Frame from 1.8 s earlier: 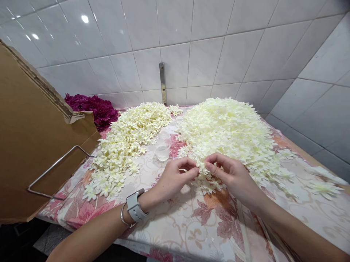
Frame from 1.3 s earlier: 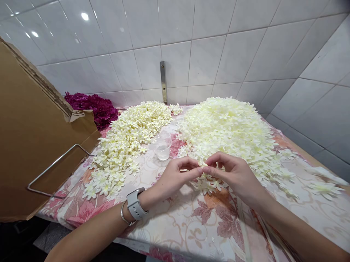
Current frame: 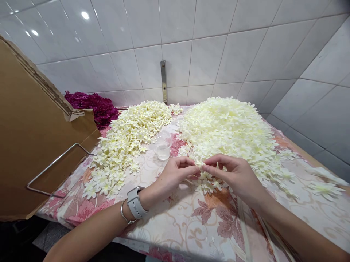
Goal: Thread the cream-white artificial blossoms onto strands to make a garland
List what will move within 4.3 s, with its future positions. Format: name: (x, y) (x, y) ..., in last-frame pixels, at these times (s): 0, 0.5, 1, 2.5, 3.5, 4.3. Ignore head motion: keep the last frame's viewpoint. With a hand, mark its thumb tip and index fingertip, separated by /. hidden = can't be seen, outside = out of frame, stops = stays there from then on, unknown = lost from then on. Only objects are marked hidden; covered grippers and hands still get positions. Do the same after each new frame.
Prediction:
left hand: (205, 169)/(201, 171) (202, 165)/(199, 170) (205, 166)/(201, 170) (207, 170)/(204, 170) (206, 167)/(207, 171) (202, 159)/(207, 166)
right hand: (202, 166)/(203, 168) (204, 164)/(203, 169) (203, 163)/(204, 169) (206, 165)/(205, 169) (204, 165)/(206, 168) (204, 166)/(202, 160)

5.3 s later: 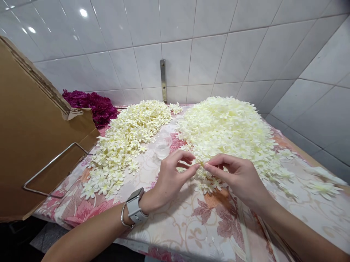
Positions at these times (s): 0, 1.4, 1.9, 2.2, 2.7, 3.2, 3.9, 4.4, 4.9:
left hand: (199, 165)/(197, 162) (196, 169)/(202, 170) (204, 169)/(204, 173) (199, 167)/(200, 172) (200, 164)/(193, 162) (201, 167)/(203, 163) (201, 168)/(204, 165) (201, 171)/(205, 170) (191, 167)/(195, 170)
right hand: (205, 164)/(208, 172) (204, 166)/(207, 171) (204, 168)/(207, 174) (204, 167)/(207, 171) (212, 156)/(214, 160) (205, 162)/(205, 166) (203, 166)/(202, 170) (204, 171)/(207, 175) (209, 174)/(210, 176)

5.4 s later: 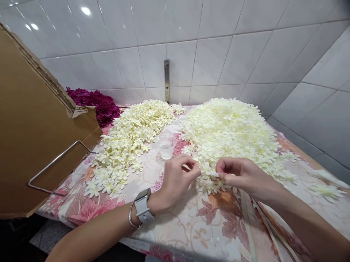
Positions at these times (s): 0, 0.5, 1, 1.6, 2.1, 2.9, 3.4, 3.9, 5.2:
cream-white artificial blossom: (205, 170) (204, 167) (204, 165) (208, 159) (200, 156) (204, 159) hidden hidden hidden
cream-white artificial blossom: hidden hidden hidden hidden hidden hidden (150, 184) (149, 189) (213, 159)
left hand: (196, 167)/(200, 171) (195, 168)/(199, 173) (199, 166)/(203, 169) (204, 163)/(207, 162) (200, 158)/(197, 158) (205, 160)/(200, 159) (145, 182)/(144, 178) (140, 189)/(144, 183) (209, 156)/(209, 158)
right hand: (221, 179)/(222, 179) (239, 184)/(244, 184) (255, 178)/(261, 188) (213, 161)/(211, 159) (203, 158)/(200, 160) (205, 159)/(203, 165) (150, 148)/(152, 147) unknown

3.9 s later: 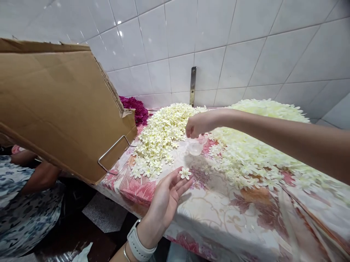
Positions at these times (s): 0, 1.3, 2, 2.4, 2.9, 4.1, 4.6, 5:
cream-white artificial blossom: (185, 173) (247, 153) (251, 154) (249, 150) (255, 152) (248, 152) (241, 150) (248, 153)
left hand: (178, 172)/(181, 168) (243, 150)/(244, 152) (252, 151)/(250, 156) (246, 148)/(245, 153) (254, 154)/(254, 153) (250, 152)/(249, 153) (243, 148)/(241, 151) (248, 153)/(247, 153)

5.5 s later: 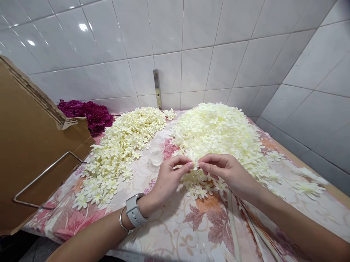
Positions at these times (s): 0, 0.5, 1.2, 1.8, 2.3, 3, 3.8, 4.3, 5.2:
cream-white artificial blossom: (196, 164) (197, 161) (182, 153) (198, 164) (196, 166) hidden hidden hidden hidden
cream-white artificial blossom: hidden hidden hidden hidden hidden hidden hidden (121, 201) (168, 177)
left hand: (195, 163)/(195, 167) (195, 162)/(195, 162) (185, 153)/(187, 158) (196, 163)/(196, 167) (191, 166)/(193, 172) (160, 139)/(161, 122) (125, 183)/(130, 181) (126, 201)/(124, 192) (165, 182)/(159, 160)
right hand: (197, 164)/(197, 170) (200, 161)/(204, 167) (205, 155)/(208, 161) (200, 165)/(203, 170) (200, 164)/(203, 170) (228, 140)/(222, 138) (195, 152)/(189, 153) (139, 158)/(140, 154) (170, 178)/(165, 180)

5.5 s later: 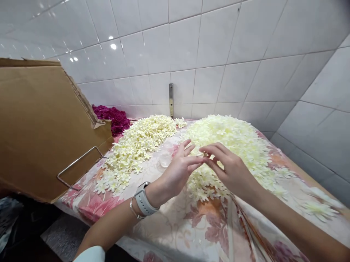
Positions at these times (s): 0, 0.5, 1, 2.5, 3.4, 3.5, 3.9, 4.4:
cream-white artificial blossom: (206, 156) (201, 167) (206, 168) (200, 168) (202, 172) (200, 171) (205, 174) (204, 170)
left hand: (203, 161)/(191, 139) (204, 168)/(201, 163) (206, 173)/(211, 168) (203, 168)/(209, 180) (199, 169)/(203, 182) (198, 167)/(203, 180) (203, 171)/(207, 179) (199, 167)/(204, 176)
right hand: (203, 157)/(197, 155) (204, 169)/(197, 161) (210, 171)/(200, 160) (202, 172)/(196, 160) (214, 165)/(204, 153) (214, 166)/(204, 155) (204, 174)/(206, 178) (207, 172)/(205, 177)

